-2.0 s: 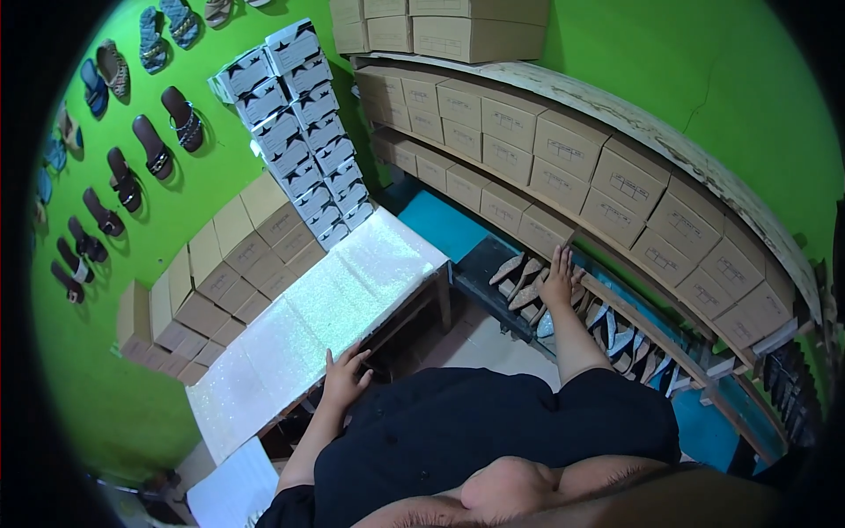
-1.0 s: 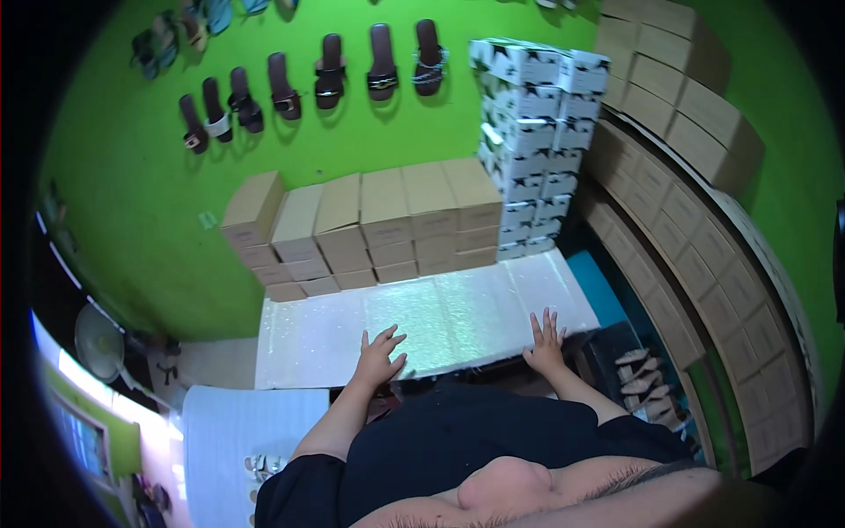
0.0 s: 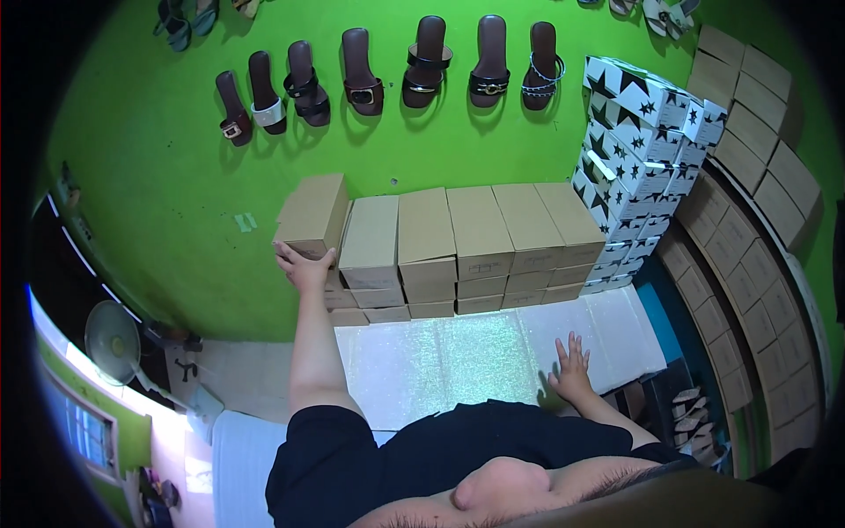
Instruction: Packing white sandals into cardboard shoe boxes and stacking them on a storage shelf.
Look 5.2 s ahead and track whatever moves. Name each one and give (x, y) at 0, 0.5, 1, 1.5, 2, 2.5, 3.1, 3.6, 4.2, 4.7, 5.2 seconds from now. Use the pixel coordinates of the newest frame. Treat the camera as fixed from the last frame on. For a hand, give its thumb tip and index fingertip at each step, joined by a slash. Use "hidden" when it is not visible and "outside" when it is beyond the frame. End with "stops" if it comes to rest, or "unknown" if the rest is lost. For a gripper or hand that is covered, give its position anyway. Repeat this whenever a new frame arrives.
brown cardboard shoe box: (312, 215) (315, 238) (338, 353) (470, 376) (503, 352) (501, 352) (513, 361) (510, 366) (511, 360) stops
left hand: (331, 252)/(275, 241) (330, 275)/(269, 267) (364, 391)/(302, 407) (481, 427)/(432, 420) (477, 418)/(439, 400) (457, 404)/(430, 378) (468, 397)/(457, 370) (471, 404)/(465, 390) (475, 406)/(461, 388) (463, 393)/(458, 388) (473, 409)/(466, 399)

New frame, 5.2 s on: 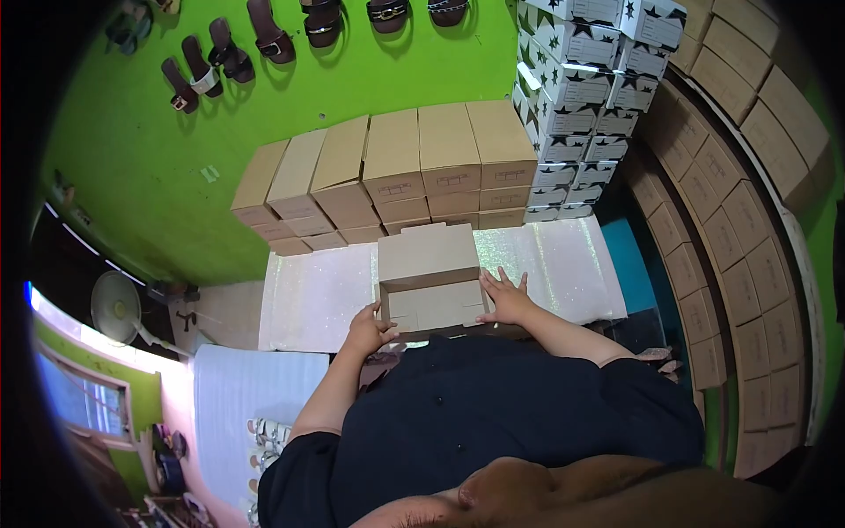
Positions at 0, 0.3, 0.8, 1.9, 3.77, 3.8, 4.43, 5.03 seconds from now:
pair of white sandals: (269, 433) (269, 433) (269, 433) (269, 433) (273, 377) (277, 371) (432, 298) (422, 308)
left hand: (396, 336)/(391, 325) (394, 333)/(393, 329) (389, 343)/(388, 331) (294, 444)/(258, 426) (312, 461)/(283, 444) (313, 458)/(284, 441) (377, 404)/(346, 375) unknown

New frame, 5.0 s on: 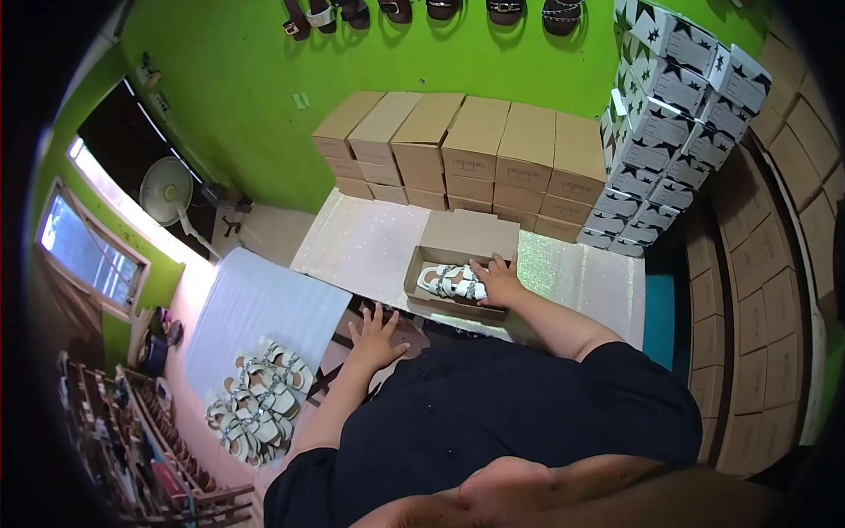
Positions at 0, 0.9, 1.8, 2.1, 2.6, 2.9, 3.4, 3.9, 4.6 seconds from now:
brown cardboard shoe box: (462, 264) (462, 264) (462, 264) (462, 264) (467, 270) (467, 267) (470, 267) (466, 272) (463, 284)
right hand: (481, 305)/(472, 261) (478, 304)/(470, 296) (493, 311)/(486, 294) (515, 311)/(528, 284) (504, 322)/(515, 291) (508, 315)/(514, 287) (510, 259)/(526, 258) (532, 262)/(515, 258) (524, 269)/(510, 267)

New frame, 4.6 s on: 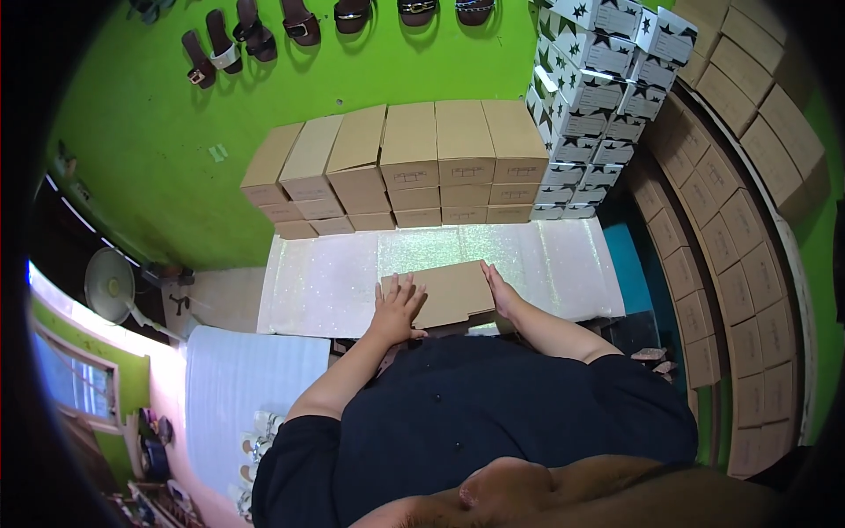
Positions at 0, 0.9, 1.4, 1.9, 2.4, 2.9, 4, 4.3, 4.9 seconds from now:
brown cardboard shoe box: (438, 294) (434, 283) (432, 276) (432, 279) (416, 281) (407, 276) (601, 371) (656, 418) (708, 434)
left hand: (423, 335)/(418, 284) (417, 314)/(425, 283) (418, 306)/(427, 281) (417, 313)/(424, 288) (388, 307)/(396, 283) (407, 330)/(413, 298) (547, 375)/(589, 326) (603, 410)/(655, 369) (618, 395)/(663, 359)
right hand: (493, 262)/(475, 264) (473, 280)/(481, 261) (457, 306)/(445, 280) (460, 307)/(455, 280) (467, 277)/(467, 265) (454, 287)/(464, 281) (592, 403)/(637, 351) (639, 451)/(682, 410) (675, 466)/(709, 452)

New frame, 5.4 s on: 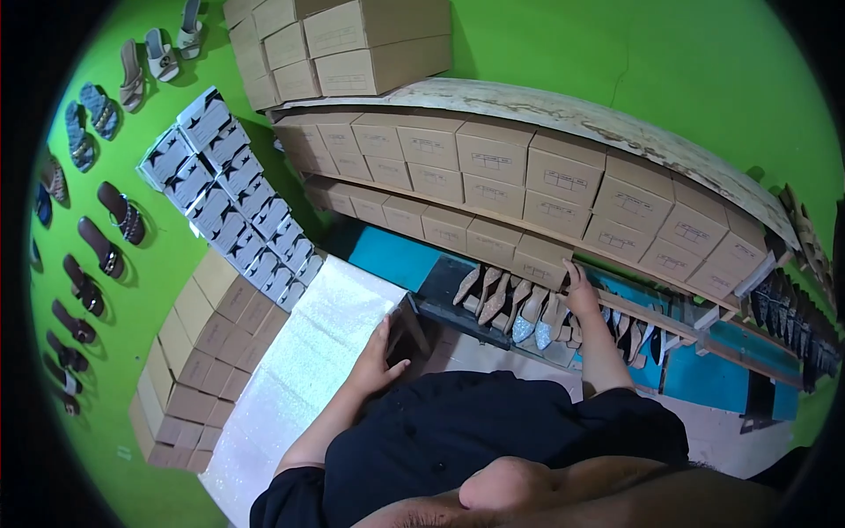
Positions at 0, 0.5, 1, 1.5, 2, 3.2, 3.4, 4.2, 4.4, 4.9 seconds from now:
brown cardboard shoe box: (543, 261) (543, 260) (542, 260) (474, 246) stops
brown cardboard shoe box: (227, 282) (227, 282) (227, 282) (227, 282) (227, 282) (193, 308) (205, 364) (291, 409) (288, 407) (283, 405)
right hand: (560, 295)/(567, 259) (556, 282)/(569, 251) (544, 288)/(554, 259) (433, 322)/(416, 296) (285, 356)/(259, 334) (232, 321)/(198, 308) (260, 355)/(217, 345) (325, 371)/(303, 373) (322, 370)/(301, 367) (320, 400)/(309, 400)

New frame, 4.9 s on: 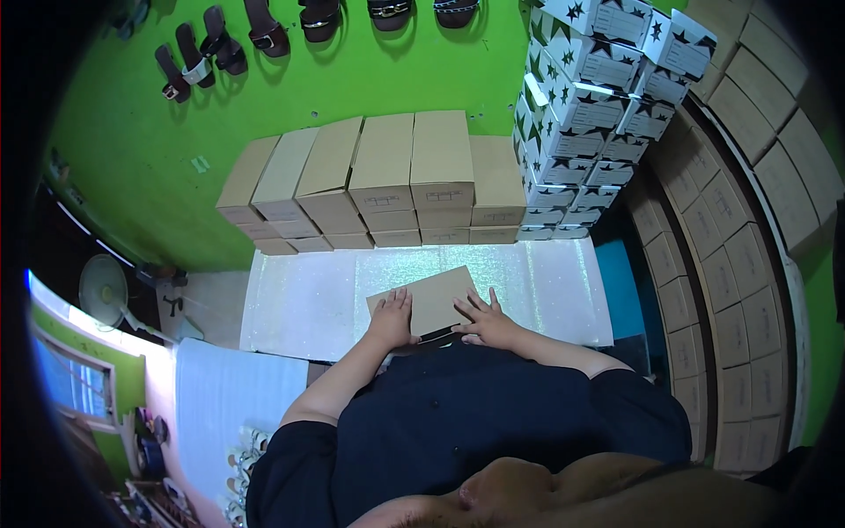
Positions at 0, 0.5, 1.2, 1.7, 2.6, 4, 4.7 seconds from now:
brown cardboard shoe box: (425, 305) (421, 291) (421, 286) (422, 287) (422, 290) (373, 319) (373, 319)
left hand: (418, 336)/(408, 295) (381, 273)/(376, 252) (378, 321)/(377, 295) (378, 321)/(369, 294) (400, 350)/(366, 302) (267, 448)/(234, 432) (269, 502)/(241, 493)
right hand: (465, 343)/(455, 330) (465, 335)/(457, 322) (474, 315)/(477, 307) (479, 313)/(474, 307) (481, 328)/(480, 324) (314, 400)/(315, 394) (257, 458)/(238, 427)

